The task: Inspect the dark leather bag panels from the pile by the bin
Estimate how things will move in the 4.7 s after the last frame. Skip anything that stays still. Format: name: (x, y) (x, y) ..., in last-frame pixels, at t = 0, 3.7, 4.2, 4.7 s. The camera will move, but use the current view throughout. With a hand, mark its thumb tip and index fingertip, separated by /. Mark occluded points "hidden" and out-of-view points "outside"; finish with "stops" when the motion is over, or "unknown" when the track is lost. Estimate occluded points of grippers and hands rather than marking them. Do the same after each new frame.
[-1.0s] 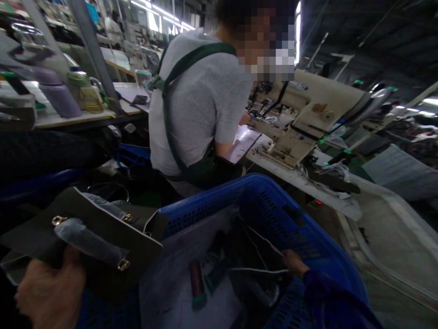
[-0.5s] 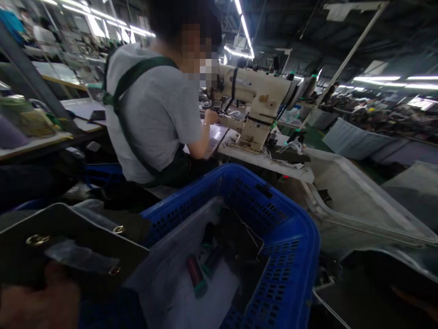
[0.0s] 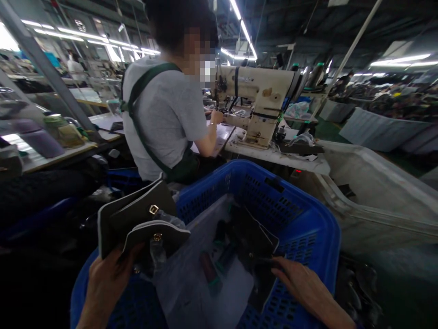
stack of dark leather panels with handles: (142, 228) (344, 230) hidden hidden
right hand: (275, 273)/(270, 265) (376, 218)/(361, 207) (307, 274)/(321, 250) (308, 273)/(310, 245)

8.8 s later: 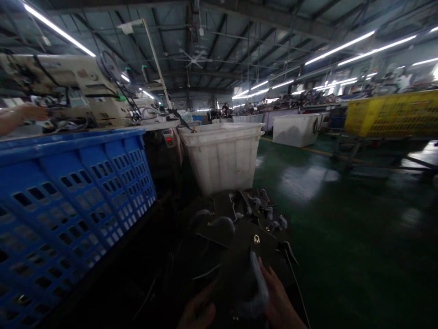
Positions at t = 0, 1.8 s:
dark leather panel with wrapped handle: (241, 274) (218, 280)
left hand: (205, 294)/(213, 279) (192, 290)/(197, 288)
right hand: (260, 261)/(244, 261) (248, 265)/(244, 251)

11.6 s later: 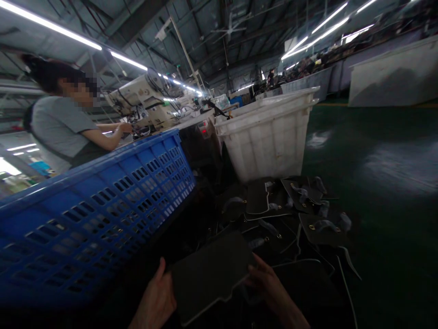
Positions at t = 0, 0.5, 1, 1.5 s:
dark leather panel with wrapped handle: (211, 274) (223, 259) (226, 259) (228, 260)
left hand: (168, 258)/(189, 265) (172, 253)/(200, 250) (193, 258)/(203, 254) (199, 275)/(206, 271)
right hand: (252, 265)/(247, 251) (254, 261)/(252, 247) (258, 259)/(254, 246) (261, 259)/(257, 250)

